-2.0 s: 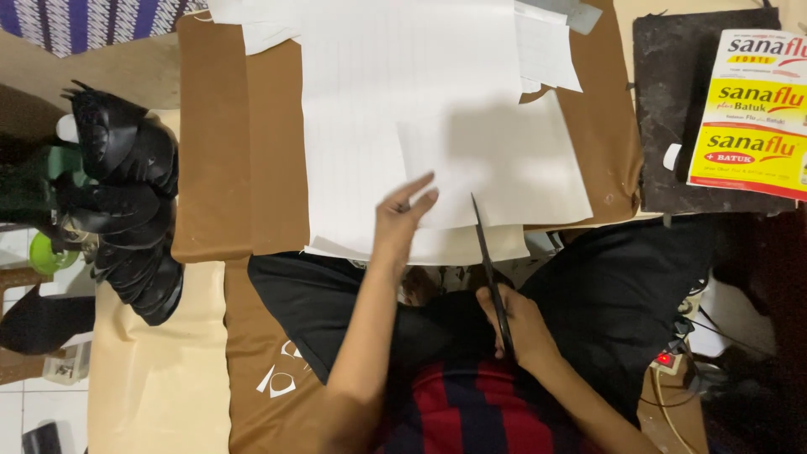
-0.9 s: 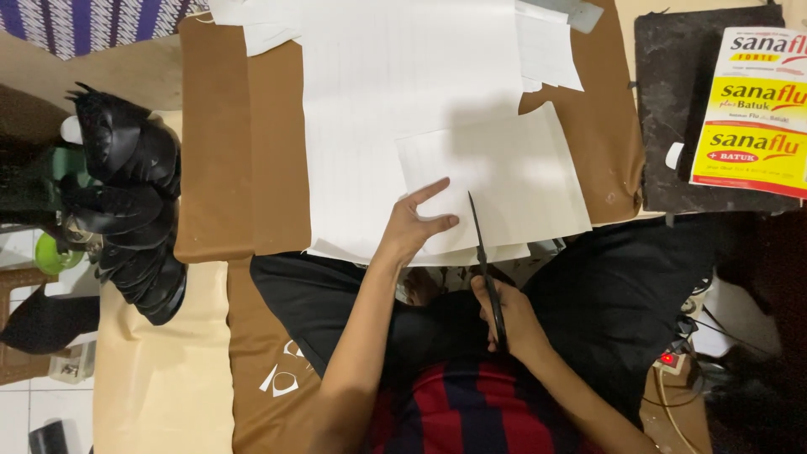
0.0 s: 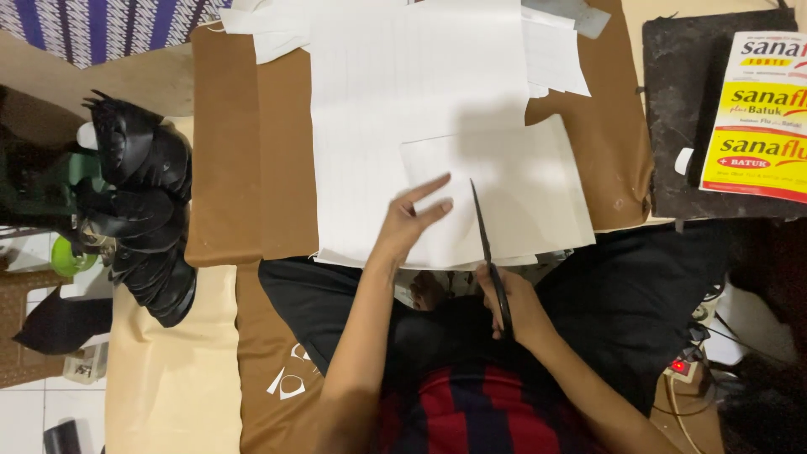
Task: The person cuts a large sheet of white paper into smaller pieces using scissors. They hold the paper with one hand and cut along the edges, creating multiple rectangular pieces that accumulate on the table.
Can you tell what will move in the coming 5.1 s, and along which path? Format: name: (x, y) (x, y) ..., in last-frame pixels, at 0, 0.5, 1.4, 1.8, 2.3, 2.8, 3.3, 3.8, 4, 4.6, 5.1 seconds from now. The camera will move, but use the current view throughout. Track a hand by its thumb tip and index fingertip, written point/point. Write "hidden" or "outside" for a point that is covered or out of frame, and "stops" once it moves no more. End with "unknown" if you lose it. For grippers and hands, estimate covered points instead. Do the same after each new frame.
black scissors: (488, 255) (482, 242) (479, 240) (476, 214) (474, 211) (472, 209) (502, 193) (682, 116) (679, 123) (509, 290) (507, 269)
small white paper sheet: (498, 194) (492, 189) (490, 189) (490, 185) (489, 184) (487, 184) (503, 167) (490, 169) (500, 165) (440, 104) (455, 117)
white rectangular paper piece: hidden hidden hidden hidden hidden hidden (416, 200) (584, 140) (593, 133) (600, 138) (600, 138)
left hand: (458, 207)/(450, 176) (455, 202)/(438, 158) (450, 202)/(433, 157) (454, 208)/(437, 160) (450, 206)/(434, 159) (449, 207)/(433, 159) (425, 186)/(404, 143) (493, 195)/(440, 175) (480, 186)/(448, 166) (427, 164)/(392, 108) (459, 198)/(442, 159)
right hand: (473, 260)/(481, 304) (476, 247)/(477, 286) (467, 247)/(477, 287) (466, 212)/(470, 260) (461, 213)/(469, 255) (459, 212)/(462, 247) (493, 207)/(484, 223) (608, 155)/(644, 147) (632, 151)/(671, 141) (502, 324)/(487, 300) (509, 307)/(485, 294)

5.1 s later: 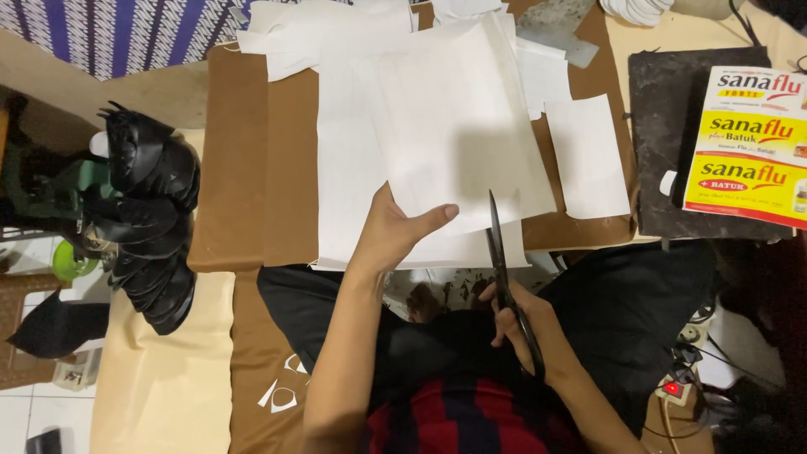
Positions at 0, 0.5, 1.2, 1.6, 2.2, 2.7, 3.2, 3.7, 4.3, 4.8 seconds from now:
small white paper sheet: (454, 132) (465, 140) (473, 141) (475, 145) (481, 152) (481, 152) (480, 161) (484, 181) (482, 181) (480, 197)
left hand: (456, 206)/(442, 172) (465, 207)/(441, 171) (468, 209)/(449, 173) (469, 211)/(444, 173) (478, 220)/(463, 178) (478, 219)/(466, 175) (470, 197)/(458, 141) (476, 218)/(467, 163) (474, 218)/(465, 165) (469, 204)/(457, 149)
right hand: (503, 313)/(481, 303) (501, 306)/(485, 306) (503, 306)/(485, 284) (500, 309)/(500, 326) (503, 305)/(494, 321) (496, 303)/(502, 326) (492, 308)/(503, 328) (501, 307)/(488, 309) (493, 307)/(499, 325) (490, 305)/(496, 325)

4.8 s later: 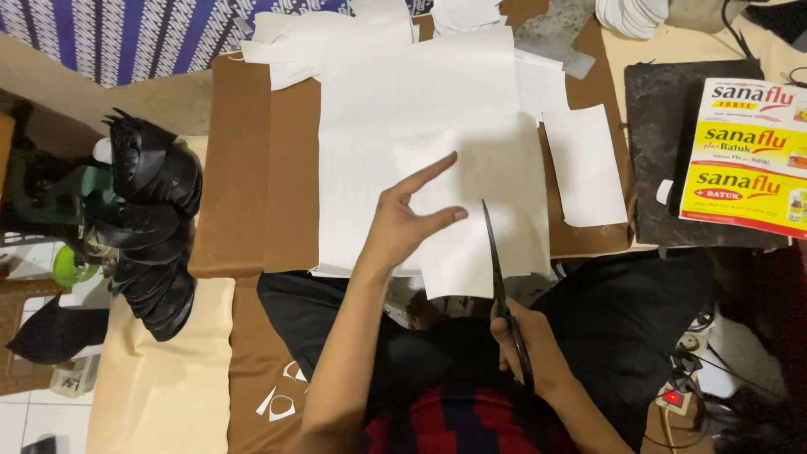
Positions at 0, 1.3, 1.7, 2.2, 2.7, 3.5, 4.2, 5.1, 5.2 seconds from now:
black scissors: (499, 288) (507, 266) (505, 252) (497, 237) (524, 212) (698, 170) (620, 165) (530, 230) (536, 222)
large white paper sheet: (385, 139) (385, 139) (385, 139) (385, 139) (385, 139) (385, 139) (385, 139) (405, 162) (398, 164)
small white paper sheet: (477, 204) (485, 219) (484, 212) (478, 205) (493, 191) (616, 152) (578, 154) (568, 171) (568, 171)
white rectangular paper piece: hidden hidden hidden hidden (431, 199) (540, 162) (575, 154) (565, 168) (565, 168)
left hand: (466, 211)/(454, 158) (481, 232)/(471, 178) (485, 232)/(473, 177) (478, 222)/(469, 171) (445, 187)/(391, 141) (541, 139)/(512, 132) (561, 162)/(555, 170) (357, 253)/(316, 244) (348, 257)/(310, 250)
right hand: (488, 311)/(494, 332) (499, 282)/(498, 311) (497, 259)/(497, 294) (490, 246)/(494, 285) (496, 213)/(519, 240) (646, 183)/(681, 186) (599, 194)/(623, 187) (503, 258)/(540, 250) (506, 258)/(536, 252)

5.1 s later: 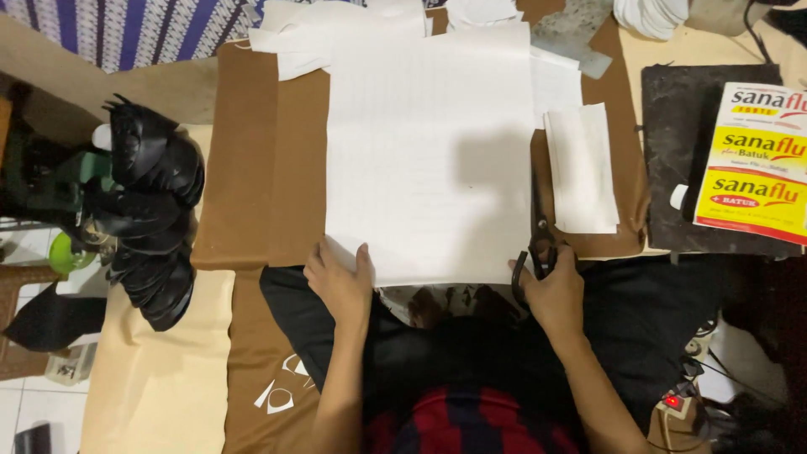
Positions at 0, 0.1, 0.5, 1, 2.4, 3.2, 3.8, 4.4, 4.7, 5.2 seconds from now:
black scissors: (540, 231) (546, 223) (566, 214) (537, 295) (465, 320) (460, 319) (457, 321) (454, 306) (454, 296) (452, 285)
large white paper sheet: (429, 158) (426, 157) (427, 167) (440, 159) (439, 165) (442, 179) (445, 196) (445, 206) stops
left hand: (362, 248)/(321, 238) (352, 252)/(314, 243) (373, 271)/(373, 264) (433, 272)/(412, 250) (438, 282)/(429, 265) (440, 303)/(430, 282) (444, 331)/(440, 311) (449, 354)/(444, 326) (450, 362)/(446, 332) (450, 368)/(447, 342)
right hand: (511, 258)/(549, 252) (514, 258)/(544, 253) (527, 237)/(557, 236) (534, 325)/(534, 310) (454, 343)/(459, 362) (447, 336)/(452, 360) (446, 336)/(451, 365) (443, 316)/(449, 346) (441, 303)/(459, 337) (439, 289)/(463, 324)

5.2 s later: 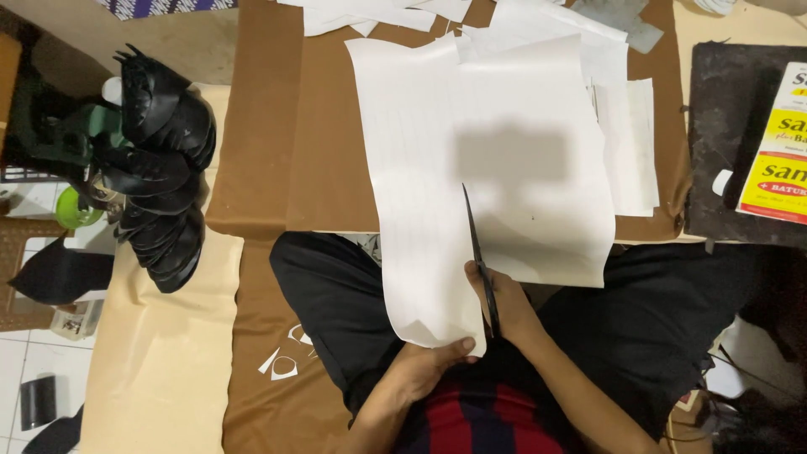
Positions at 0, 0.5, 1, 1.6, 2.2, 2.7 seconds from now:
black scissors: (479, 257) (524, 255) (603, 70) (730, 144) (582, 277) (531, 305)
large white paper sheet: (485, 177) (482, 174) (481, 168) (494, 71) (517, 117) (510, 116)
left hand: (471, 341)/(467, 316) (406, 290)/(423, 267) (414, 288)/(390, 269) (289, 65)/(273, 8) (386, 188)/(352, 185) (436, 207)/(422, 209)
right hand: (465, 261)/(486, 298) (512, 279)/(523, 286) (563, 122)/(612, 97) (634, 140)/(679, 129) (565, 301)/(560, 303) (525, 323)/(519, 349)

